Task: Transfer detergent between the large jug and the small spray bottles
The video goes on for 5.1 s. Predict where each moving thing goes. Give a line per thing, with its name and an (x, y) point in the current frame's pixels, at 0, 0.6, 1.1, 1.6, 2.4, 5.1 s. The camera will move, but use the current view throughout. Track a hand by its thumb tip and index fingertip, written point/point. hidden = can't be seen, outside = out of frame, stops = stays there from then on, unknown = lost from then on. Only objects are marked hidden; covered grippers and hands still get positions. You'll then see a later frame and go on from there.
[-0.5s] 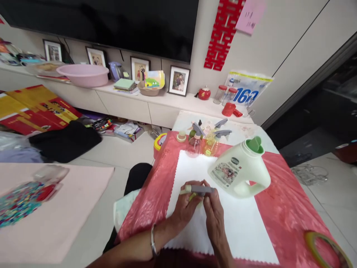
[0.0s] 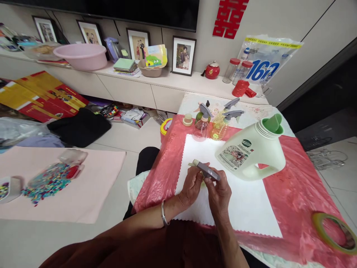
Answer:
yellow spray bottle with grey trigger: (204, 178) (202, 177) (200, 177) (202, 175) (320, 205) (287, 136)
pink spray bottle with grey trigger: (201, 125) (201, 125) (201, 125) (201, 125) (201, 125) (201, 149)
left hand: (202, 173)/(208, 166) (200, 173)/(204, 164) (204, 189)/(206, 171) (212, 186)/(202, 166) (193, 171)/(197, 167) (204, 159)/(198, 142)
right hand: (206, 176)/(207, 169) (203, 175)/(207, 169) (202, 176)/(208, 172) (198, 184)/(214, 166) (290, 202)/(309, 198) (223, 192)/(223, 184)

